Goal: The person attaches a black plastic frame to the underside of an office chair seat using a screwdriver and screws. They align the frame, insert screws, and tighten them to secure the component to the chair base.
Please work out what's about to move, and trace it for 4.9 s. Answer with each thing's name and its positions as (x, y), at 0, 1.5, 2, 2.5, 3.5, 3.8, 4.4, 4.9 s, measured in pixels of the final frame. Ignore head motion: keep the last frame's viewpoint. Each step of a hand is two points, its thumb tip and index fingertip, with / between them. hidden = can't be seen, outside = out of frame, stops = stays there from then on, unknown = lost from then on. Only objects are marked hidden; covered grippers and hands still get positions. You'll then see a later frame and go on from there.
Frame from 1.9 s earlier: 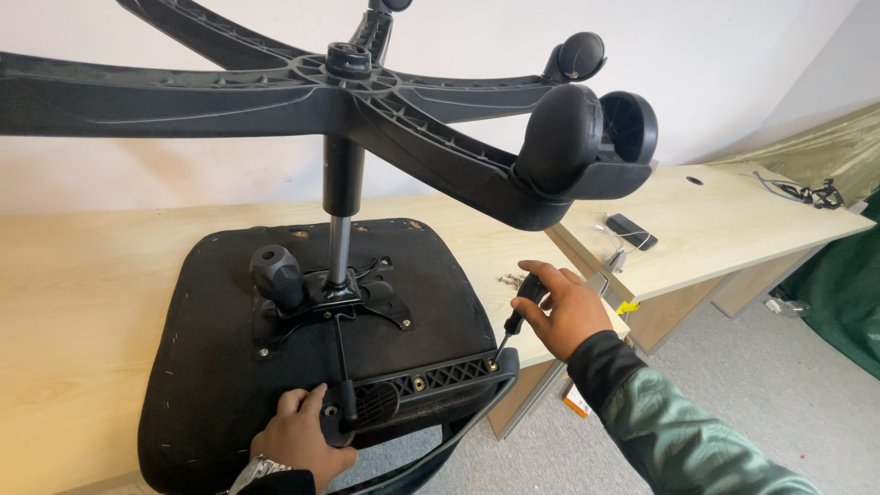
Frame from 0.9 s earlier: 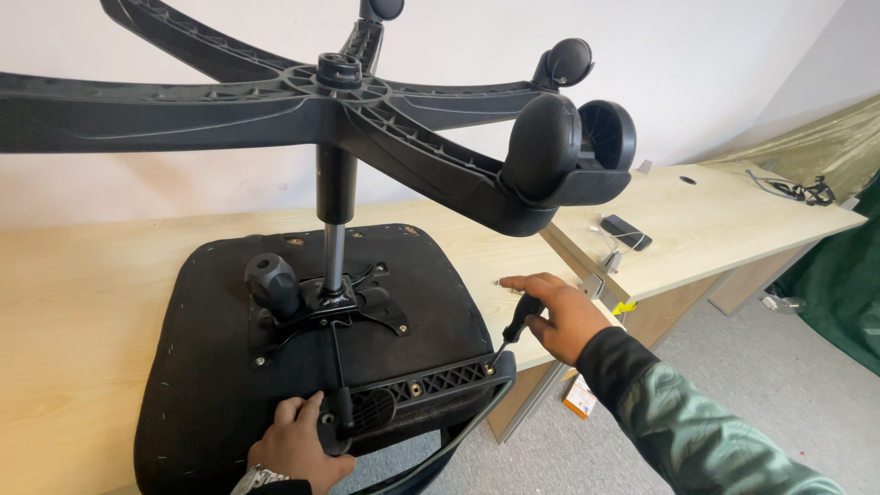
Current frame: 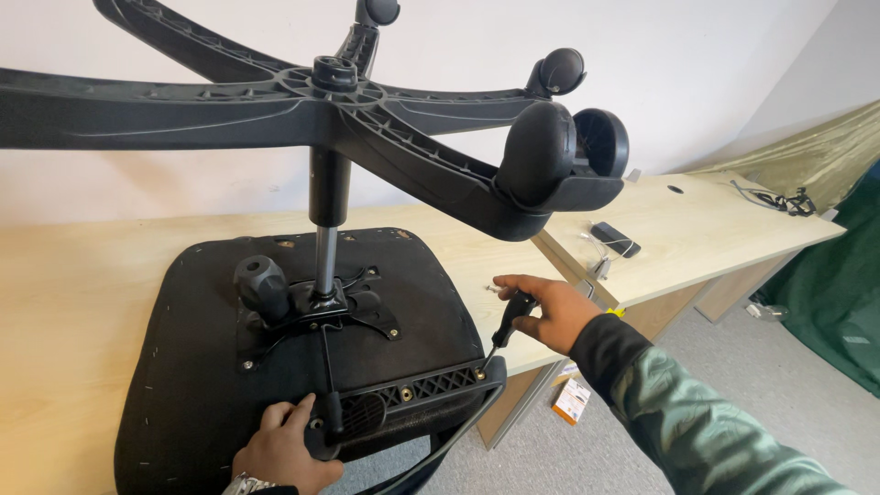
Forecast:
right hand: (519, 326)/(497, 277) (520, 316)/(501, 287) (507, 312)/(518, 281) (516, 322)/(502, 275) (495, 306)/(503, 272) (503, 307)/(509, 274) (476, 309)/(485, 272) (489, 311)/(501, 283)

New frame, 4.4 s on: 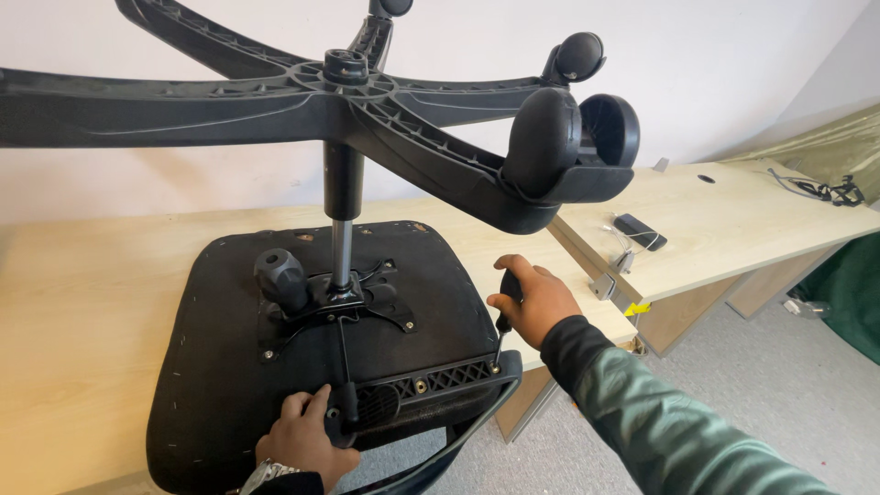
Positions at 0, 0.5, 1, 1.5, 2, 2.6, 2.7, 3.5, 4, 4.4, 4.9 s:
right hand: (492, 301)/(500, 264) (504, 304)/(517, 275) (523, 311)/(511, 283) (520, 308)/(520, 282) (528, 307)/(525, 281) (515, 313)/(513, 284) (514, 309)/(516, 278) (516, 314)/(511, 285) (501, 303)/(524, 275) (513, 324)/(481, 305) (506, 306)/(516, 278)

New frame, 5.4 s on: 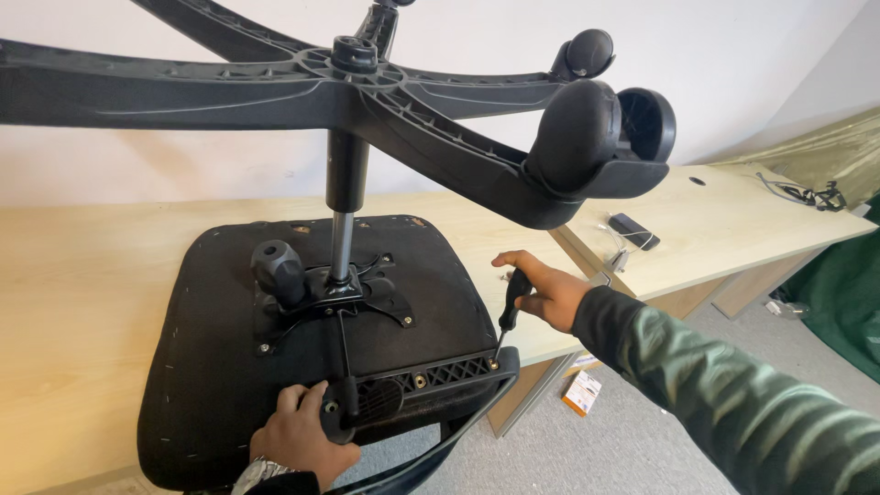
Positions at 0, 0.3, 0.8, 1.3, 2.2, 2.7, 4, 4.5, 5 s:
right hand: (518, 303)/(499, 269) (514, 297)/(507, 267) (502, 289)/(527, 251) (513, 297)/(510, 262) (519, 307)/(508, 283) (511, 299)/(526, 265) (515, 299)/(512, 263) (513, 302)/(513, 262) (499, 300)/(506, 259)

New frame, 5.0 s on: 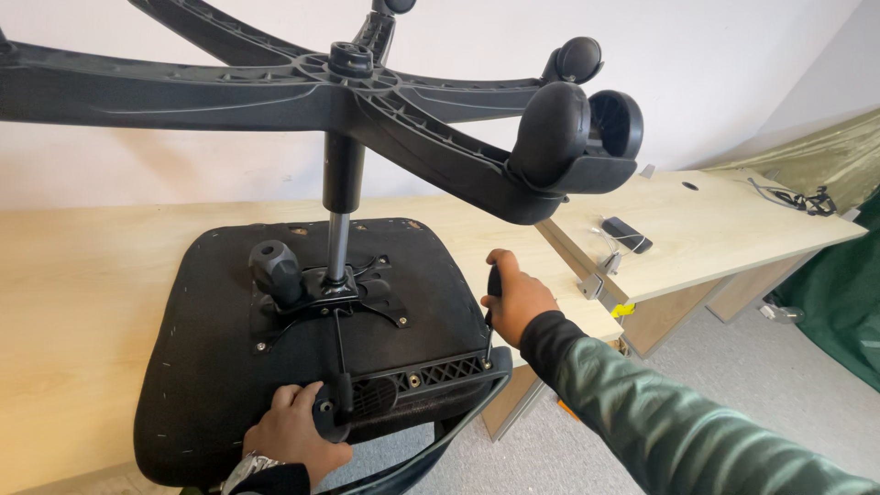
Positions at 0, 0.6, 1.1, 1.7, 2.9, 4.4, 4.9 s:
black-handled screwdriver: (491, 311) (501, 316) (508, 317) (500, 313) (541, 320) hidden (508, 317)
black plastic armrest frame: (424, 391) (422, 392) (423, 396) (420, 390) (390, 400) (369, 431) (403, 421)
small metal screw: hidden hidden hidden hidden hidden (508, 322) (490, 334)
left hand: (336, 455)/(308, 390) (336, 454)/(309, 388) (340, 452)/(311, 389) (337, 452)/(308, 386) (335, 433)/(274, 368) (482, 355)/(460, 336) (439, 354)/(435, 339)
right hand: (489, 302)/(495, 262) (508, 313)/(480, 284) (512, 309)/(512, 289) (498, 304)/(498, 276) (530, 329)/(536, 311) (513, 322)/(512, 320) (506, 325)/(506, 322)

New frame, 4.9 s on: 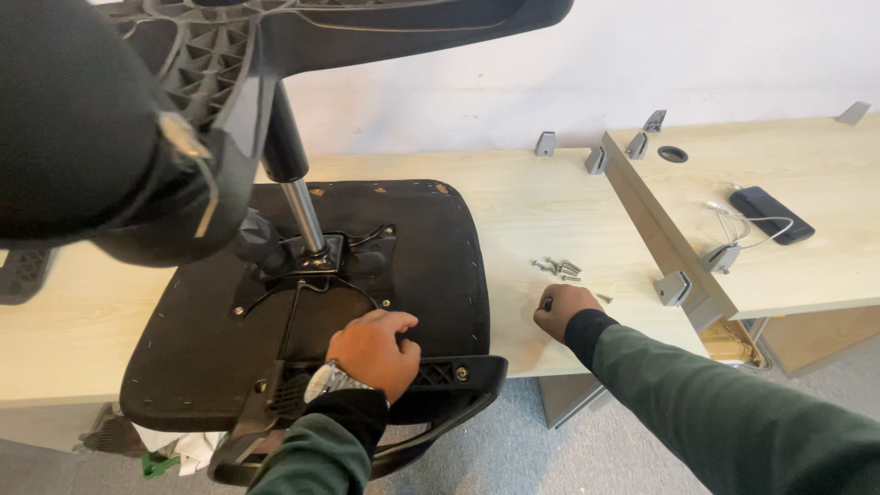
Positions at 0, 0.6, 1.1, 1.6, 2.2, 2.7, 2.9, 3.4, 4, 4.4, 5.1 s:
black-handled screwdriver: (547, 305) (503, 381) (434, 419) (437, 424) (432, 424) (380, 362) (367, 368) (367, 361) (368, 359) (370, 360) (367, 378)
black plastic armrest frame: (378, 399) (361, 389) (374, 379) (376, 381) (373, 378) (361, 383) (358, 387) (355, 383) (355, 386) stops
small metal screw: (510, 323) (458, 340) (398, 364) (396, 361) (391, 368) (362, 364) (354, 367) (356, 360) hidden hidden (351, 373)
left hand: (405, 342)/(410, 322) (232, 344)/(234, 333) (267, 373)/(268, 351) (275, 425)/(272, 352) (269, 419)/(268, 348) (268, 421)/(266, 351) (267, 422)/(266, 352) (266, 424)/(265, 354) stops
right hand: (540, 314)/(544, 311) (464, 342)/(463, 335) (395, 358)/(400, 342) (393, 370)/(397, 357) (390, 361)/(397, 356) (362, 365)/(370, 355) (355, 368)/(359, 358) (353, 368)/(356, 352) (345, 369)/(365, 368) (345, 365)/(367, 368) (344, 387)/(350, 365)

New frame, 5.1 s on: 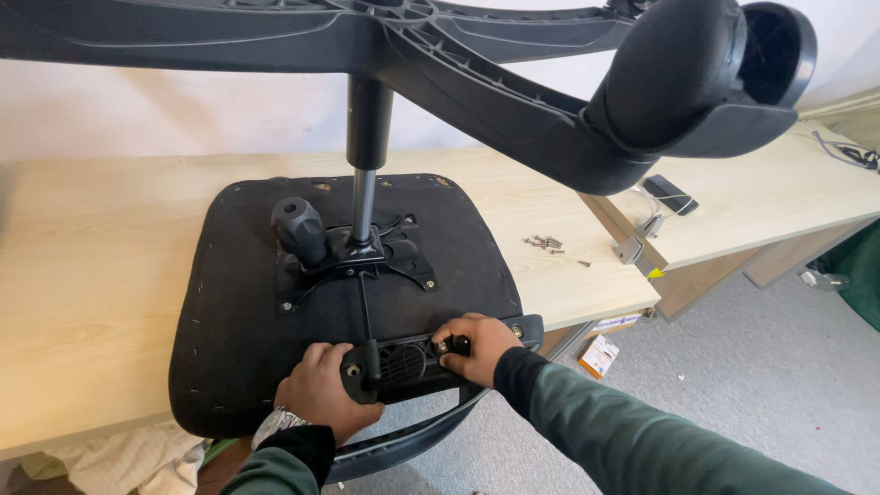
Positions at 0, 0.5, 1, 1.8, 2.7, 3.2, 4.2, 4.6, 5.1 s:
black-handled screwdriver: (461, 346) (464, 346) (465, 339) (471, 303) (466, 307) (458, 309) (458, 316) (457, 312) (461, 305)
black plastic armrest frame: (435, 366) (436, 366) (439, 362) (449, 358) stops
right hand: (442, 359)/(440, 339) (443, 360)/(438, 342) (453, 360)/(449, 337) (479, 304)/(481, 273) (450, 321)/(452, 274) (456, 311)/(443, 262) (451, 327)/(435, 276) (447, 326)/(432, 277) (447, 314)/(441, 252)

